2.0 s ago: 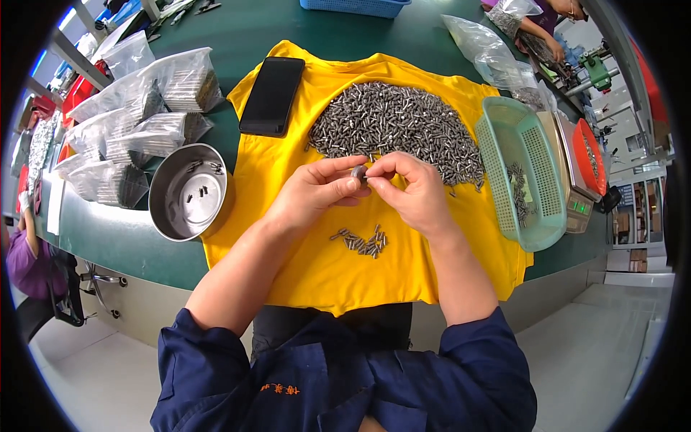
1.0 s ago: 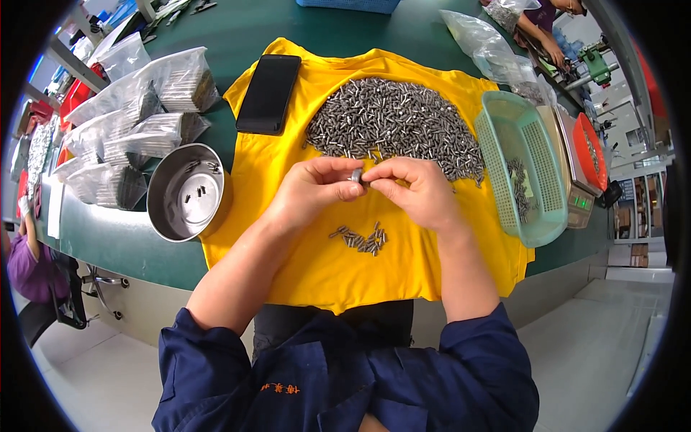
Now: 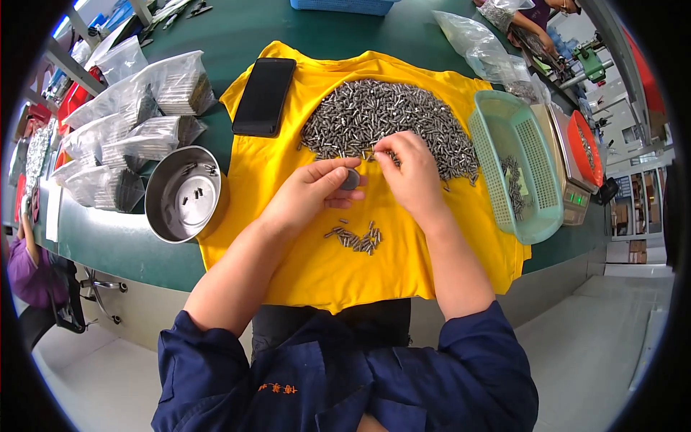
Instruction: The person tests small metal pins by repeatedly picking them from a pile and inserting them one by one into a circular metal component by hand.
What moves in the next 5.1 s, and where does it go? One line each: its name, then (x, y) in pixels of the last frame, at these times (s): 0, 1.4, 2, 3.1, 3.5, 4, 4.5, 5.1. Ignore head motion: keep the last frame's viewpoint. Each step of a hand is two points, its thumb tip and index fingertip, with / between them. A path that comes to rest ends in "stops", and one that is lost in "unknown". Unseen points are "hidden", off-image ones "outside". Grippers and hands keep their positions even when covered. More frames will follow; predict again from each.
round metal ring gauge: (349, 179) (350, 173) (359, 183) (354, 173) (352, 173) (373, 212) (345, 177) (355, 175)
small metal pin: (373, 150) (355, 176) hidden hidden hidden hidden hidden hidden
left hand: (344, 173)/(356, 167) (348, 181)/(352, 163) (355, 193)/(362, 174) (347, 175)/(355, 160) (347, 177)/(353, 162) (365, 221)/(375, 199) (346, 180)/(353, 164) (346, 176)/(355, 161)
right hand: (380, 157)/(379, 151) (365, 178)/(370, 177) (377, 173)/(377, 163) (367, 177)/(366, 171) (367, 178)/(367, 171) (386, 156)/(387, 152) (383, 163)/(385, 162) (369, 179)/(368, 173)

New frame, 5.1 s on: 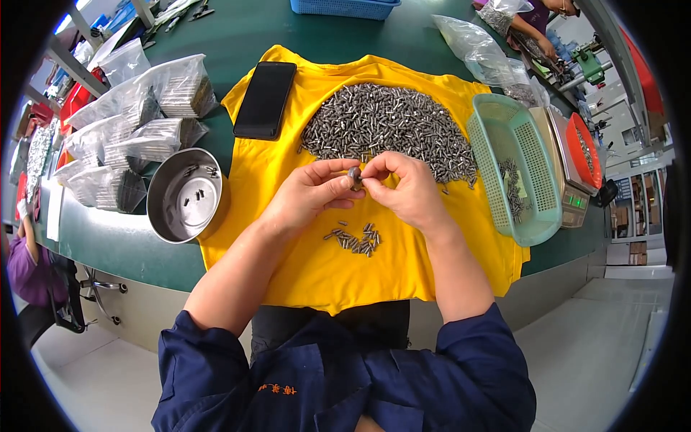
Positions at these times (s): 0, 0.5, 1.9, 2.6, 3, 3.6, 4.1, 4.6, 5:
round metal ring gauge: (355, 177) (356, 181) (352, 174) (371, 206) (371, 235) (352, 176) (353, 174) (354, 180) (365, 206)
left hand: (346, 178)/(355, 164) (350, 186)/(358, 171) (342, 177)/(353, 160) (366, 217)/(373, 198) (362, 246)/(374, 227) (341, 172)/(356, 163) (344, 176)/(353, 162) (348, 183)/(356, 171) (359, 217)/(372, 198)
right hand: (368, 182)/(368, 175) (368, 188)/(370, 178) (365, 174)/(365, 170) (387, 156)/(387, 134) (396, 152)/(392, 144) (369, 174)/(366, 170) (367, 177)/(368, 172) (367, 187)/(367, 178) (390, 159)/(389, 150)

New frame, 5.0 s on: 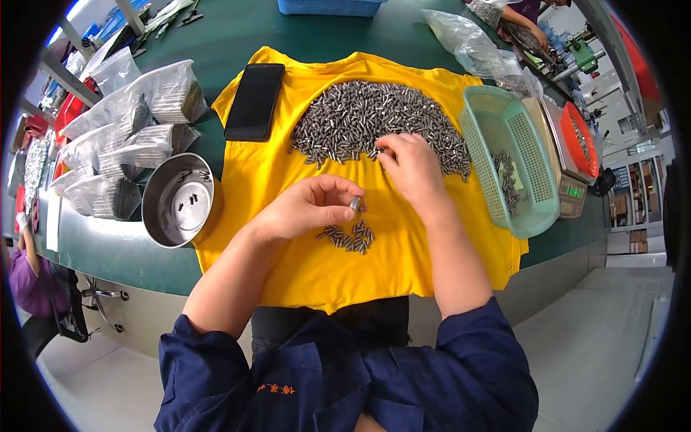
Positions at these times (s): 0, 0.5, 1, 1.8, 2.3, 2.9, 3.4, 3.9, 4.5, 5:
round metal ring gauge: (356, 203) (339, 184) (345, 175) (348, 184) (350, 189) (340, 172) (340, 172) (339, 193) (353, 149) (346, 157)
left hand: (350, 215)/(363, 196) (340, 186)/(345, 176) (333, 174)/(346, 161) (342, 192)/(351, 176) (351, 199)/(358, 179) (327, 168)/(345, 155) (331, 176)/(341, 159) (330, 198)/(345, 182) (341, 158)/(340, 119) (270, 99)/(239, 63)
right hand: (381, 156)/(379, 147) (388, 148)/(385, 139) (359, 174)/(353, 169) (362, 187)/(362, 179) (373, 159)/(371, 158) (357, 162)/(351, 161) (354, 173)/(355, 168) (370, 174)/(349, 156) (353, 160)/(345, 139) (338, 170)/(340, 143)

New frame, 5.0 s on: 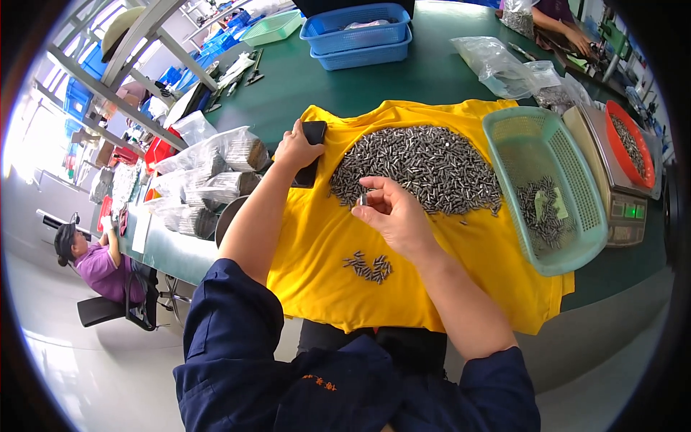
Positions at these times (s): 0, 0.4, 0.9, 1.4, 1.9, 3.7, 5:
round metal ring gauge: (364, 200) (358, 204) (355, 213) (366, 212) (364, 218) (369, 210) (381, 240)
left hand: (322, 150)/(295, 120) (324, 149)/(296, 120) (329, 170)/(324, 150) (361, 213)/(369, 197) (366, 229)/(370, 209) (359, 214)/(373, 199) (375, 250)/(386, 232)
right hand: (355, 210)/(361, 188) (349, 215)/(357, 189) (347, 221)/(360, 206) (368, 209)/(364, 207) (371, 210)/(363, 215) (378, 211)/(375, 207) (401, 199)/(403, 199)

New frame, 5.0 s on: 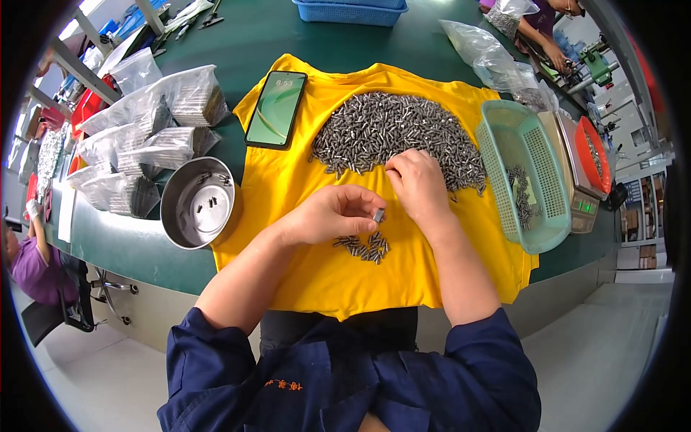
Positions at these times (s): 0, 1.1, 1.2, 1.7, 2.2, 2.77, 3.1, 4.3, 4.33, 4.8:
round metal ring gauge: (379, 215) (366, 179) (366, 178) (363, 177) (370, 192) (370, 200) (368, 186) (375, 178) stops
left hand: (373, 227)/(383, 207) (354, 177)/(368, 164) (355, 179)/(369, 164) (356, 181)/(363, 166) (365, 197)/(370, 182) (366, 215)/(375, 193) (374, 199)/(380, 179) (368, 185)/(377, 168) stops
right hand: (390, 170)/(392, 170) (377, 182)/(374, 177) (378, 182)/(376, 177) (377, 183)/(378, 177) (380, 196)/(383, 185) (393, 180)/(396, 176) (398, 179)/(399, 178) (389, 186)/(389, 180) stops

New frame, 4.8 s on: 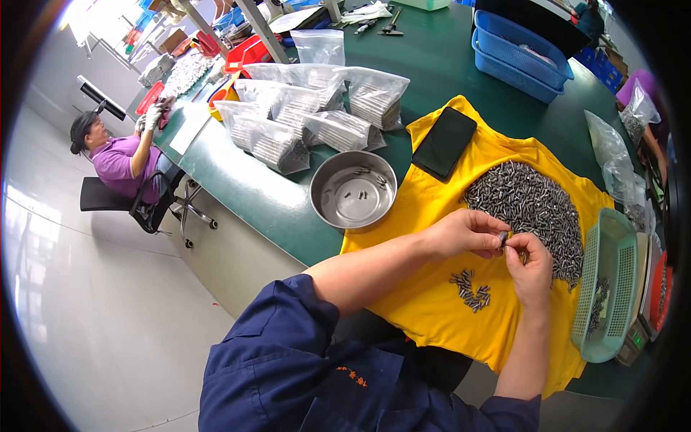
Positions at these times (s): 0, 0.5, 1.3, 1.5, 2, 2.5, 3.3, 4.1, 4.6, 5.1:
round metal ring gauge: (502, 239) (503, 239) (506, 241) (496, 235) (496, 238) (498, 236) (495, 238) (484, 233) stops
left hand: (497, 241)/(506, 231) (496, 239)/(506, 230) (498, 244)/(506, 233) (488, 236)/(498, 224) (490, 240)/(501, 230) (490, 240)/(501, 228) (490, 245)/(499, 231) (483, 242)/(491, 229) (475, 234)/(483, 222) (476, 234)/(484, 222)
right hand: (509, 250)/(511, 246) (510, 248)/(513, 245) (516, 245)/(519, 240) (508, 240)/(511, 235) (504, 247)/(508, 243) (507, 246)/(511, 243) (504, 249)/(509, 248) (499, 245)/(503, 244) (496, 244)/(500, 244) (496, 243)/(499, 239)

